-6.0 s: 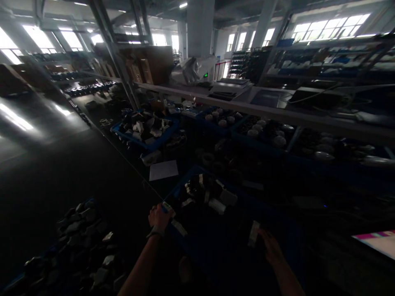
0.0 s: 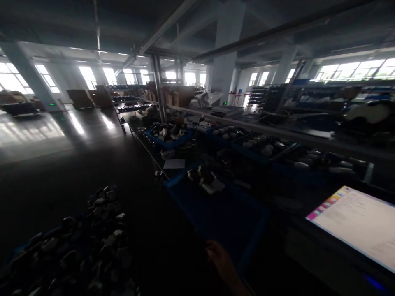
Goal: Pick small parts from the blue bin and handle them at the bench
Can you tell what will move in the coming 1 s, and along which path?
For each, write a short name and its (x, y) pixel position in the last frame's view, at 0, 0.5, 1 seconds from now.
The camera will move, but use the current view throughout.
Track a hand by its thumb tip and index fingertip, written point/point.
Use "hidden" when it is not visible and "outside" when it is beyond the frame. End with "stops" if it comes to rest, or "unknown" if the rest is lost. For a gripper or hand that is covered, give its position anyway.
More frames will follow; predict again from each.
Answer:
handful of black and white parts: (202, 178) (201, 170) (196, 161)
right hand: (208, 252)/(205, 246) (213, 188)/(216, 184) (197, 163)/(201, 163)

